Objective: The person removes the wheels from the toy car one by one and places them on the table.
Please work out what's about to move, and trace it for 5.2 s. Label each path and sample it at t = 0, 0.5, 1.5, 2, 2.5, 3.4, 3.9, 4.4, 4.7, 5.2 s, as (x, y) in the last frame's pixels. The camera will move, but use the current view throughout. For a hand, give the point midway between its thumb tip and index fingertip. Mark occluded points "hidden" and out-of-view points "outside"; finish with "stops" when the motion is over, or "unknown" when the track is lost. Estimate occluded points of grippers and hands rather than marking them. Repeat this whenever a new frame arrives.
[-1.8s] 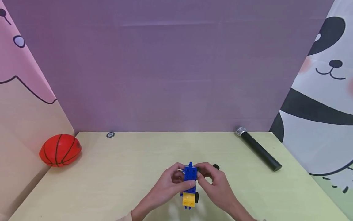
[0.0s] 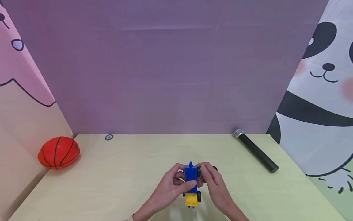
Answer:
right hand: (203, 165) (200, 167) (200, 168) (199, 171) (200, 170) (204, 170) (202, 170) (200, 172) (200, 172) (201, 169)

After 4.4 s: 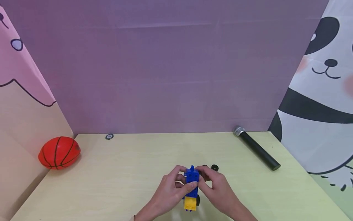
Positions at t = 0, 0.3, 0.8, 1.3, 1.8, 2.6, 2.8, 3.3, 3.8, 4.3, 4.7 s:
blue and yellow toy car: (191, 189) (192, 189) (192, 188) (192, 188) (192, 186) (194, 186) (194, 188) (195, 186) (188, 181) stops
small black wheel: hidden hidden hidden hidden (201, 171) (202, 172) (201, 174) (207, 169) (211, 164) hidden hidden
small black wheel: (198, 200) (199, 200) (199, 199) (200, 199) (200, 196) (203, 196) (203, 198) (203, 196) (198, 191) stops
left hand: (200, 174) (200, 174) (200, 173) (199, 172) (199, 172) (201, 171) (200, 173) (202, 171) (194, 166) stops
right hand: (200, 171) (201, 171) (202, 168) (202, 169) (201, 169) (205, 166) (204, 167) (205, 167) (214, 156) (228, 158) (229, 159)

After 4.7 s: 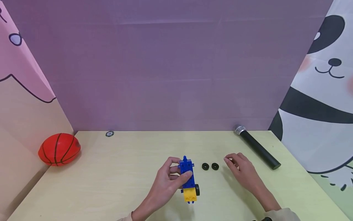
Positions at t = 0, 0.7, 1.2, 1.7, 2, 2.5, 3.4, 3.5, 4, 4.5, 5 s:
small black wheel: (197, 190) (197, 189) (198, 189) (197, 190) (196, 190) (198, 181) (195, 187) (195, 190) (196, 193) (195, 199) (199, 187)
left hand: (193, 165) (193, 165) (193, 166) (192, 165) (192, 165) (189, 156) (196, 163) (198, 165) (200, 169) (200, 170) (195, 164)
right hand: (230, 158) (229, 162) (228, 163) (229, 163) (229, 162) (216, 167) (196, 185) (198, 188) (198, 190) (199, 195) (200, 181)

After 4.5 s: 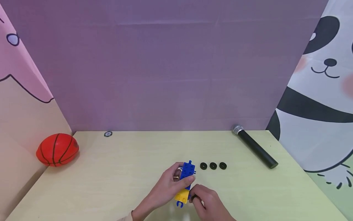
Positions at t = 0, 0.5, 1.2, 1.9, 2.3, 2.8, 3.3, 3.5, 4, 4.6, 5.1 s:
blue and yellow toy car: (185, 184) (182, 180) (185, 182) (179, 179) (172, 178) (174, 178) (175, 180) (177, 181) (173, 184) (180, 190) (181, 185)
small black wheel: (193, 198) (197, 186) (197, 178) (203, 179) (225, 168) (235, 164) (232, 165) stops
left hand: (198, 169) (193, 164) (194, 166) (190, 164) (183, 163) (182, 164) (184, 166) (185, 168) (185, 172) (190, 182) (184, 184)
right hand: (197, 194) (198, 180) (199, 173) (208, 176) (228, 166) (238, 162) (236, 163) (235, 163) (236, 161) (198, 184) (199, 182)

